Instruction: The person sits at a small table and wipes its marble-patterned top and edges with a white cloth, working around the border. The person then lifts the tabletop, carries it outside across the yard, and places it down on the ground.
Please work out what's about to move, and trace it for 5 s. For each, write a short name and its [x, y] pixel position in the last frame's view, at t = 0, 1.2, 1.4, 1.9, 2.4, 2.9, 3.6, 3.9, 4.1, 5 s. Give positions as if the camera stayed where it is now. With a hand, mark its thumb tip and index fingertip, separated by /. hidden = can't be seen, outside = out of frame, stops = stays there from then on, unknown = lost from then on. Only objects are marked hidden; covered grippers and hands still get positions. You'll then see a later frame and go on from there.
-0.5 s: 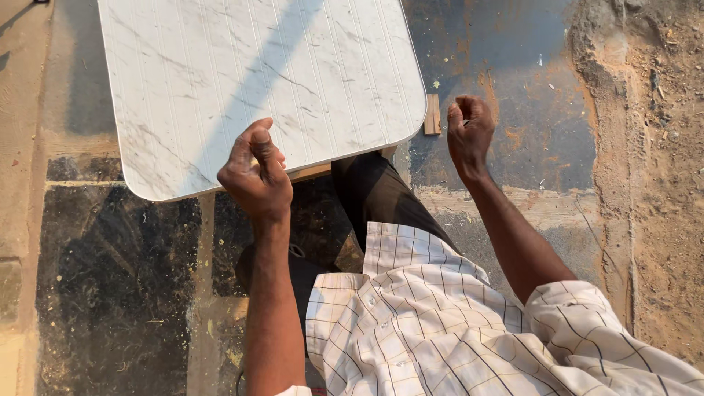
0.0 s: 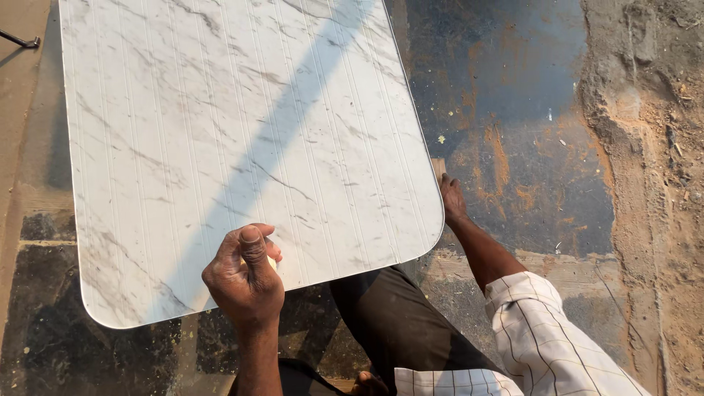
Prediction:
small table with white marble-patterned top: [242, 99] [230, 4] outside [220, 24] [220, 24] [220, 24] [220, 24] [241, 48] [244, 62] [504, 59]
small balled-up white cloth: [272, 264] [255, 264] [252, 265] outside outside outside outside [28, 53] [37, 50] outside
small flat wooden block: [439, 169] outside stops
left hand: [248, 227]/[268, 231] [286, 167]/[308, 205] [269, 191]/[296, 212] outside outside outside outside/[31, 19] [94, 3]/[98, 52] outside/[123, 65] outside/[335, 0]
right hand: [419, 192]/[444, 166] [400, 157]/[447, 127] [430, 158]/[471, 127] outside outside [62, 186]/[111, 204] [318, 12]/[406, 73] [339, 13]/[410, 88] [345, 17]/[403, 100] outside/[686, 126]

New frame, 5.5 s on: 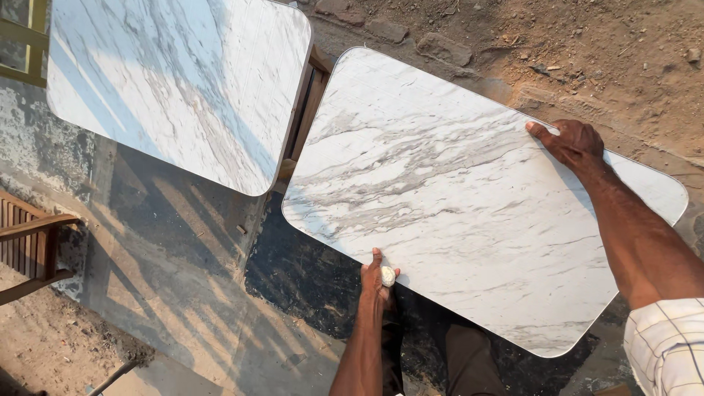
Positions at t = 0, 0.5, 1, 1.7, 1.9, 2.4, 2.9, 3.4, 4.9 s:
small balled-up white cloth: [387, 276] [392, 271] outside outside outside outside outside outside outside
left hand: [375, 235]/[380, 247] [379, 229]/[373, 238] [278, 360]/[297, 368] outside outside outside outside outside outside
right hand: [516, 122]/[538, 132] [521, 108]/[559, 85] outside outside outside outside outside outside outside

